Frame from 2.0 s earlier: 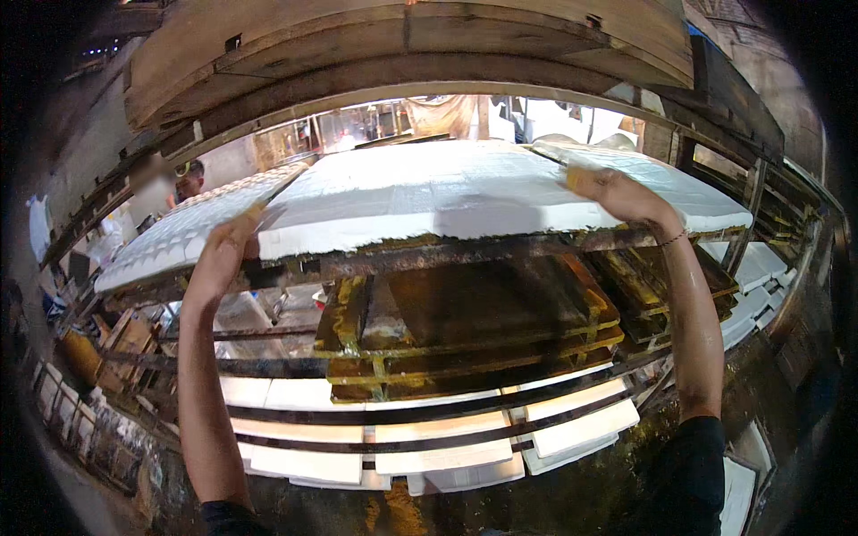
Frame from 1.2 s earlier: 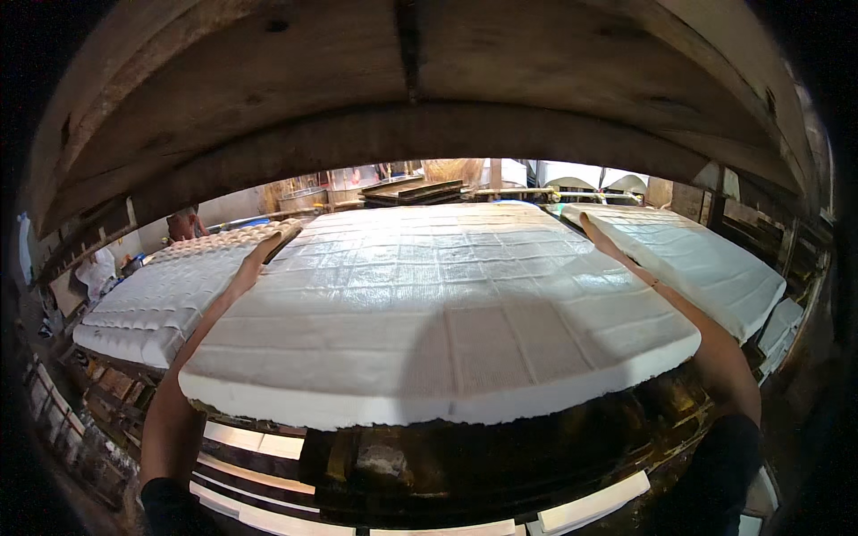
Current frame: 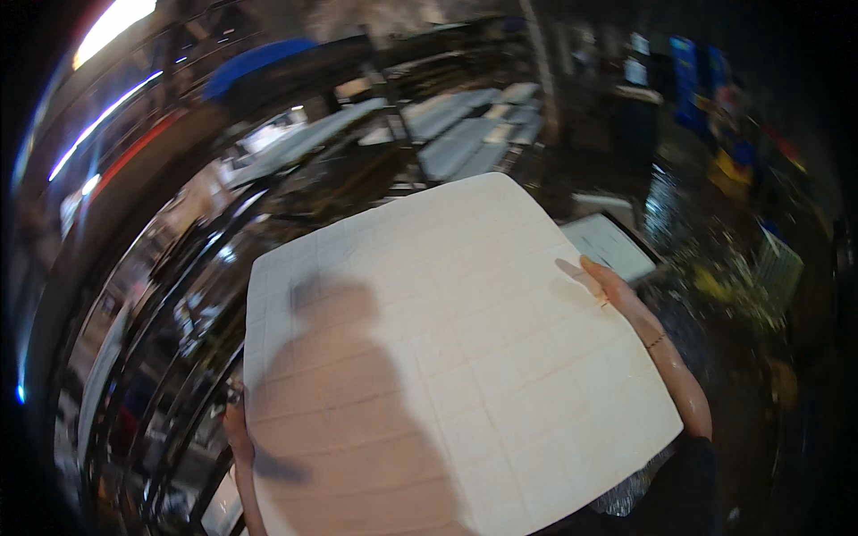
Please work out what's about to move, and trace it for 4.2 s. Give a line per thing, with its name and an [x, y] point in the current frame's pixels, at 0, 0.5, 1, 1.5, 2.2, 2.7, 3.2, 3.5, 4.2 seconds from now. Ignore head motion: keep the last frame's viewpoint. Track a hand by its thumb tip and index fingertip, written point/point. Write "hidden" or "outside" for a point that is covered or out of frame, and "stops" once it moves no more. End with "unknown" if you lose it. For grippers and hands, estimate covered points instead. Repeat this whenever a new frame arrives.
white tofu slab on a board: [436, 355] [732, 309] [750, 235] [769, 205] [786, 209] [788, 231] [792, 236] [794, 222] [797, 198]
left hand: [214, 406]/[239, 385] [564, 282]/[576, 280] [664, 156]/[671, 167] [728, 128]/[730, 140] [763, 141]/[765, 148] [777, 179]/[778, 183] [786, 180]/[785, 182] [752, 159]/[752, 165] [769, 131]/[770, 131]
right hand: [581, 253]/[553, 264] [796, 290]/[782, 298] [810, 241]/[803, 247] [817, 212]/[814, 220] [812, 200]/[810, 205] [811, 219]/[808, 220] [812, 223]/[812, 231] [800, 252]/[803, 258] [798, 243]/[793, 244]

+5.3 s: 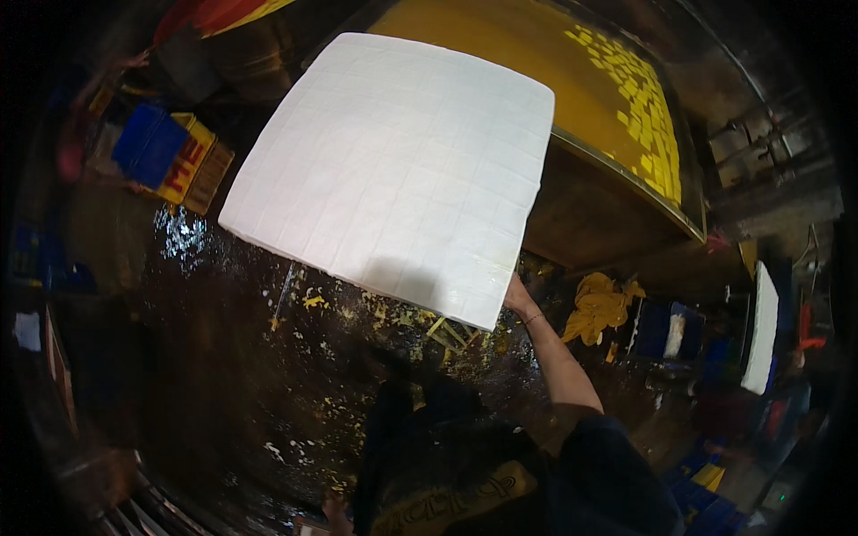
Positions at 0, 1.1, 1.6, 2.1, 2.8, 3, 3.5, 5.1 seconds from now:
black-handled knife: hidden [236, 239] [284, 245] [438, 304] [449, 364] [481, 304] [561, 181] [510, 269]
thin strip of tofu trimming: hidden hidden [243, 226] [354, 275] [430, 307] hidden hidden hidden
left hand: [331, 488]/[340, 488] [238, 230]/[225, 221] [243, 216]/[243, 220] [354, 260]/[347, 262] [406, 288]/[421, 289] [382, 280]/[372, 285] [491, 165]/[492, 139] [518, 231]/[510, 213]
right hand: [480, 281]/[479, 263] [245, 246]/[253, 237] [298, 258]/[301, 252] [452, 317]/[455, 311] [462, 378]/[460, 369] [495, 337]/[493, 333] [557, 200]/[562, 186] [491, 302]/[519, 272]

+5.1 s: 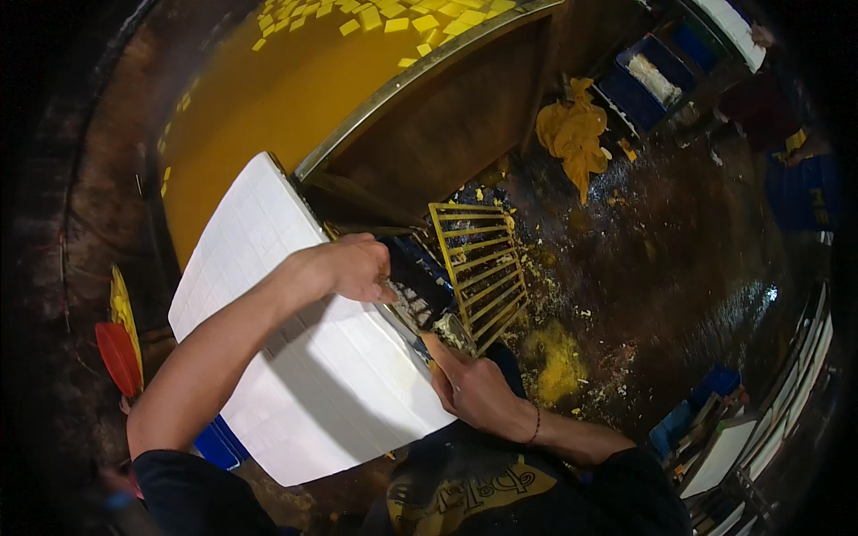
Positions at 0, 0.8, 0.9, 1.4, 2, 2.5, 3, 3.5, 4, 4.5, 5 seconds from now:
black-handled knife: [421, 338] [484, 464] [454, 498] [367, 525] [198, 380] [180, 321] [233, 402] [305, 469] [383, 520] [491, 530] [491, 471]
slatted cutting guide with dark crossbars: [369, 400] [369, 400] [369, 400] [369, 400] [369, 400] [369, 400] [369, 400] [369, 400] [369, 400] [369, 393] [384, 418]
thin strip of tofu trimming: [393, 295] [305, 485] [269, 526] [349, 414] hidden hidden hidden hidden hidden hidden hidden
thin strip of tofu trimming: hidden hidden hidden hidden hidden hidden [210, 357] [268, 438] [389, 465] hidden hidden
left hand: [390, 297]/[371, 284] [324, 498]/[335, 482] [271, 534]/[275, 520] [331, 417]/[343, 406] [206, 359]/[208, 342] [195, 303]/[191, 285] [203, 357]/[211, 353] [264, 437]/[266, 430] [379, 454]/[387, 462] [386, 421]/[383, 404] [368, 444]/[376, 434]
right hand: [440, 379]/[429, 333] [504, 496]/[497, 464] [466, 522]/[461, 493] outside/[374, 521] [200, 386]/[204, 378] [187, 332]/[188, 328] [240, 415]/[233, 406] [312, 483]/[308, 481] [389, 535]/[389, 528] outside [487, 489]/[491, 474]

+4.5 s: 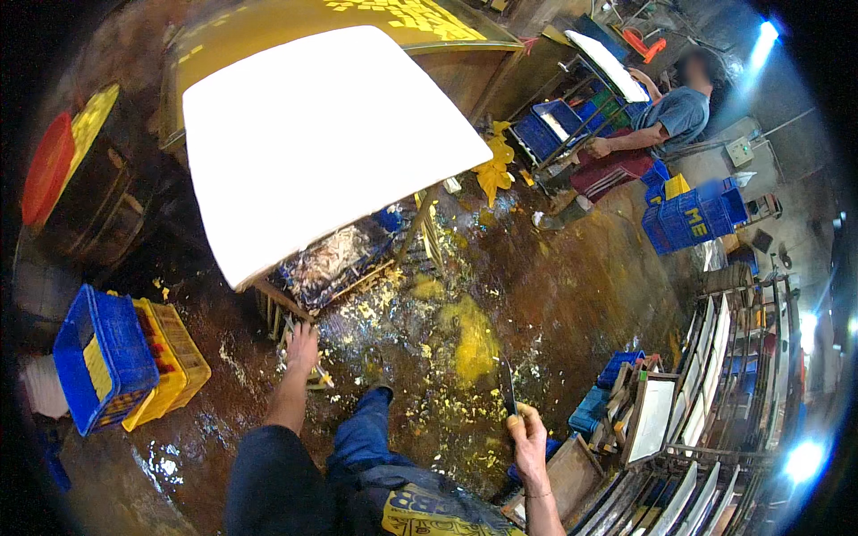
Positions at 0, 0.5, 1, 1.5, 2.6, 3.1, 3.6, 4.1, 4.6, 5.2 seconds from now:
black-handled knife: [508, 391] [474, 333] [527, 252] [516, 102] [459, 134] [455, 115] [461, 110] [448, 165] [362, 3] [439, 71]
slatted cutting guide with dark crossbars: [288, 335] [314, 344] [384, 271] [346, 128] [317, 127] [318, 125] [308, 131] [316, 129] stops
left hand: [314, 354]/[314, 330] [302, 361]/[313, 348] [244, 291]/[220, 245] [220, 264]/[232, 269] [217, 207]/[202, 208] [237, 294]/[225, 304] [260, 302]/[260, 302] [399, 198]/[392, 198] [337, 151]/[297, 120] [333, 154]/[287, 119]
right hand: [511, 417]/[512, 406] [478, 354]/[474, 341] [516, 255]/[515, 245] [514, 119]/[501, 132] [448, 138]/[447, 130] [447, 138]/[445, 131] [453, 134]/[453, 125] [493, 151]/[463, 136] [349, 5]/[355, 5] [427, 76]/[430, 79]

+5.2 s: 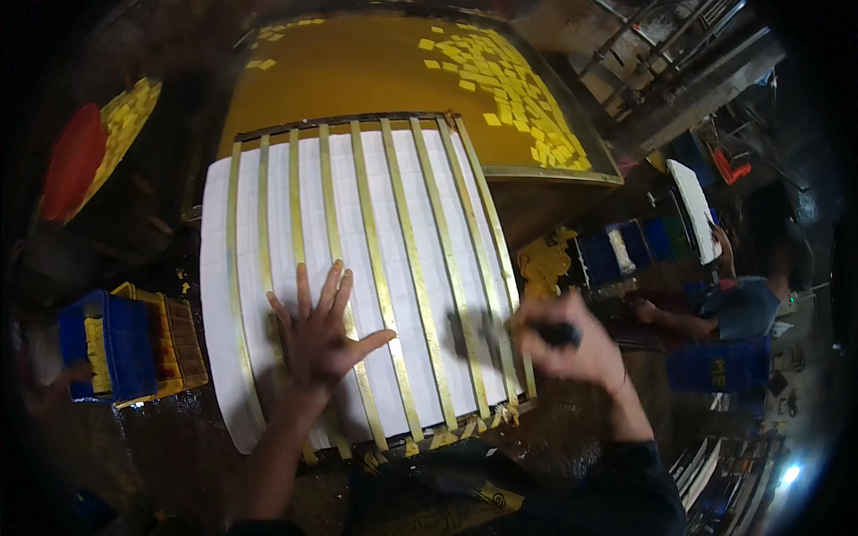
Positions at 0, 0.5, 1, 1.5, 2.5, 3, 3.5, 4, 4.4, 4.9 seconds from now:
black-handled knife: [536, 331] [488, 329] [423, 119] [408, 175] [363, 190] [325, 114] [293, 376] [286, 327] [237, 135] [260, 418]
left hand: [387, 340]/[347, 278] [395, 339]/[349, 280] [414, 338]/[371, 278] [405, 328]/[364, 272] [265, 281]/[255, 247] [275, 279]/[265, 246] [259, 278]/[248, 245] [263, 277]/[251, 246] [271, 281]/[260, 246] [296, 421]/[236, 358]
right hand: [518, 337]/[521, 333] [480, 339]/[485, 335] [407, 123]/[417, 117] [382, 179]/[400, 182] [343, 205]/[360, 193] [314, 122]/[320, 113] [275, 392]/[294, 392] [269, 347]/[285, 330] [224, 143]/[234, 134] [257, 427]/[259, 416]

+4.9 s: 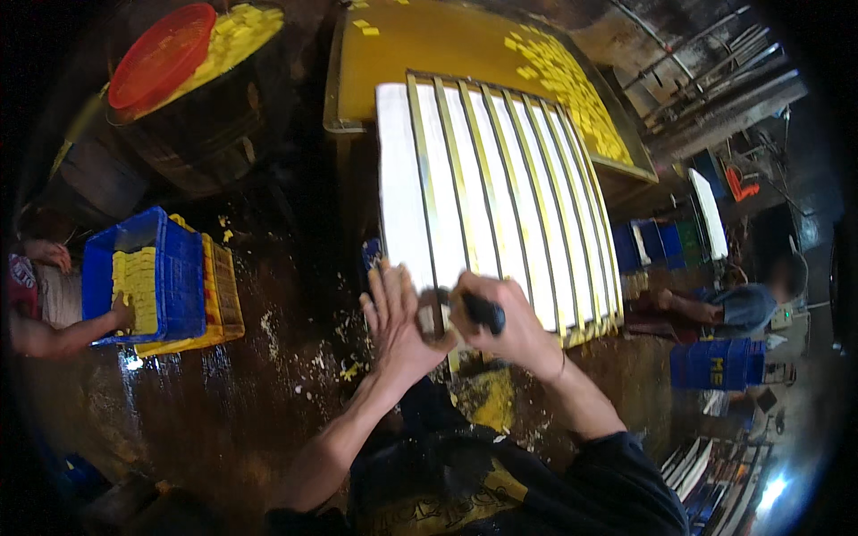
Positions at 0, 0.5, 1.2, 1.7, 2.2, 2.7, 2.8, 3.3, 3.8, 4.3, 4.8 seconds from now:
black-handled knife: [469, 308] [569, 129] [613, 33] [386, 374] [419, 342] [542, 302] [571, 291] [708, 232] [618, 129] [552, 119] [552, 129]
slatted cutting guide with dark crossbars: [515, 210] [515, 210] [526, 171] [358, 381] [360, 346] hidden hidden hidden hidden hidden hidden
slatted cutting guide with yellow crossbars: hidden hidden hidden hidden hidden [544, 263] [549, 274] [671, 255] [564, 150] [520, 197] [510, 194]
left hand: [453, 332]/[397, 267] [454, 391]/[402, 368] [483, 389]/[476, 376] [425, 481]/[416, 480] [481, 511]/[485, 509] [470, 485]/[461, 482] [476, 476]/[480, 474] [629, 343]/[612, 334] [584, 269]/[567, 268] [548, 324]/[535, 334] [547, 330]/[538, 344]
right hand: [461, 319]/[468, 305] [561, 141]/[568, 141] [604, 41]/[597, 29] [392, 384]/[389, 369] [411, 350]/[417, 337] [517, 322]/[526, 310] [537, 323]/[542, 314] [717, 203]/[712, 206] [615, 135]/[609, 131] [551, 125]/[541, 117] [555, 137]/[537, 127]

